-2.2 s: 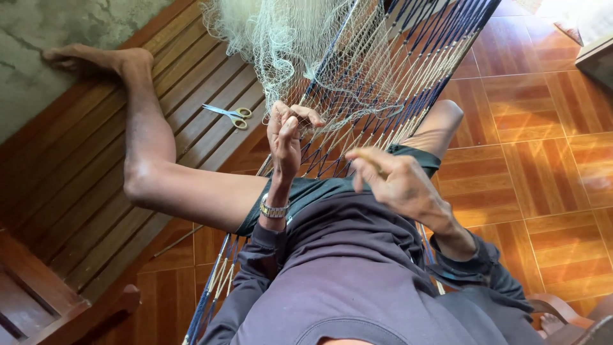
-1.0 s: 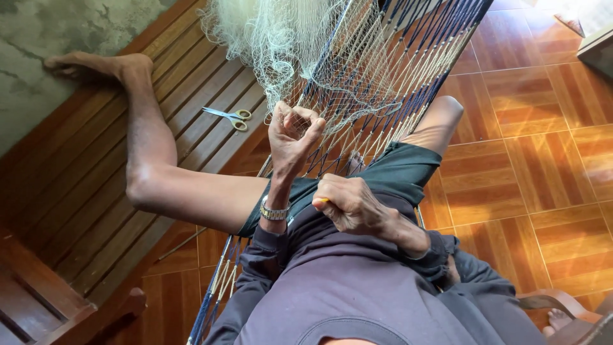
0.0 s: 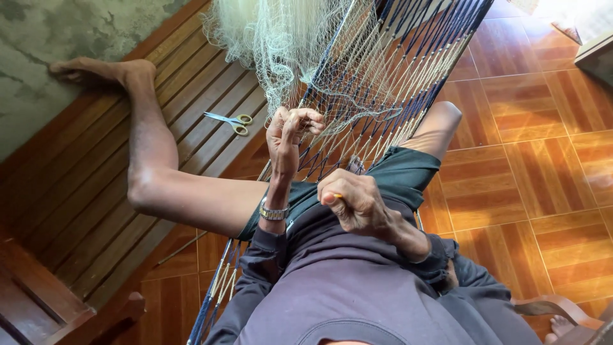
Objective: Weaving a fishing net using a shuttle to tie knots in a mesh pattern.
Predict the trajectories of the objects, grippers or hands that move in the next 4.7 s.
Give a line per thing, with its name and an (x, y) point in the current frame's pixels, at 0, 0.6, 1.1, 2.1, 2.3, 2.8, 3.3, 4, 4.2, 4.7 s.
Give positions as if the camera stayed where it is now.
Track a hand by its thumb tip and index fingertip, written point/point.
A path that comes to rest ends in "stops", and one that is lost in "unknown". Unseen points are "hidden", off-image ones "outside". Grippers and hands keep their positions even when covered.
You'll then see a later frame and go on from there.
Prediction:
yellow netting shuttle: (337, 196) (296, 207) (279, 200) (268, 206) (278, 193) (347, 142) (355, 110) (360, 109) stops
white mesh fishing net: (297, 52) (300, 51) (298, 49) (297, 45) (295, 45) (285, 48) (284, 44) (281, 49) (279, 49) (284, 42)
left hand: (291, 114)/(298, 125) (294, 116)/(300, 125) (294, 117)/(295, 125) (291, 118)/(295, 132) (296, 120)/(292, 134) (291, 122)/(284, 132) (293, 123)/(290, 133) (289, 125)/(286, 135) (289, 124)/(288, 133) (291, 121)/(289, 128)
right hand: (326, 198)/(321, 204) (291, 208)/(285, 206) (271, 203)/(266, 198) (261, 207)/(257, 204) (270, 196)/(264, 191) (332, 138)/(327, 138) (323, 116)/(330, 105) (339, 113)/(350, 117) stops

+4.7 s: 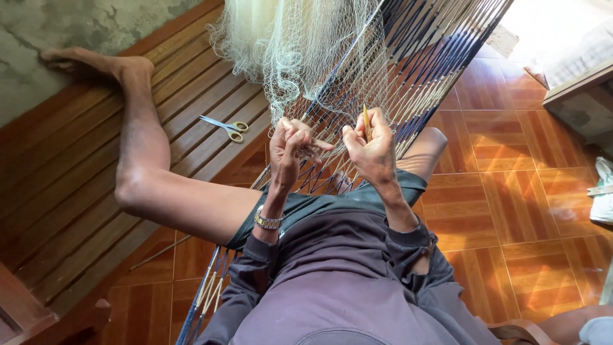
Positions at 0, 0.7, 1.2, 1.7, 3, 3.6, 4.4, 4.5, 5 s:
yellow netting shuttle: (367, 126) (366, 127) (365, 129) (365, 130) (378, 129) (293, 214) (229, 252) (232, 249) (358, 221)
left hand: (299, 130)/(296, 137) (298, 130)/(296, 136) (298, 131)/(298, 138) (301, 131)/(300, 137) (296, 132)/(301, 136) (315, 139)/(299, 138) (322, 144)/(300, 142) (315, 140)/(299, 142) (301, 129)/(301, 137)
right hand: (347, 130)/(357, 133) (348, 131)/(356, 132) (347, 132)/(355, 132) (346, 132)/(355, 131) (369, 123)/(371, 118) (285, 217)/(282, 245) (233, 263)/(224, 288) (236, 261)/(222, 289) (349, 230)/(301, 220)

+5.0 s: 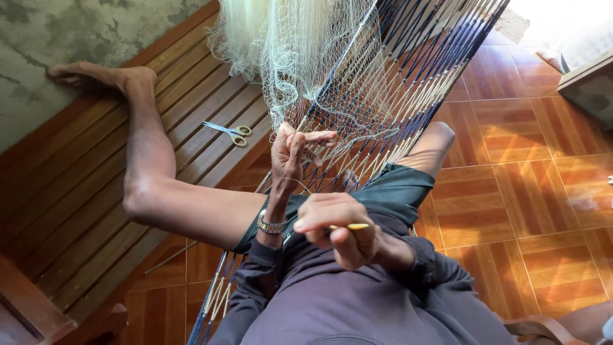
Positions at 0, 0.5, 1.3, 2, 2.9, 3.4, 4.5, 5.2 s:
yellow netting shuttle: (351, 227) (344, 172) (339, 129) (329, 139) (366, 140) (363, 159) (339, 150) (362, 169)
left hand: (297, 132)/(298, 140) (321, 141)/(300, 143) (318, 137)/(303, 144) (317, 138)/(299, 146) (317, 138)/(304, 147) (322, 135)/(309, 146) (324, 138)/(312, 146) (323, 137)/(314, 143)
right hand: (341, 237)/(295, 227) (349, 180)/(329, 146) (359, 126)/(343, 126) (328, 143)/(324, 126) (374, 160)/(364, 141) (368, 148)/(351, 136) (343, 156)/(341, 148) (385, 170)/(366, 147)

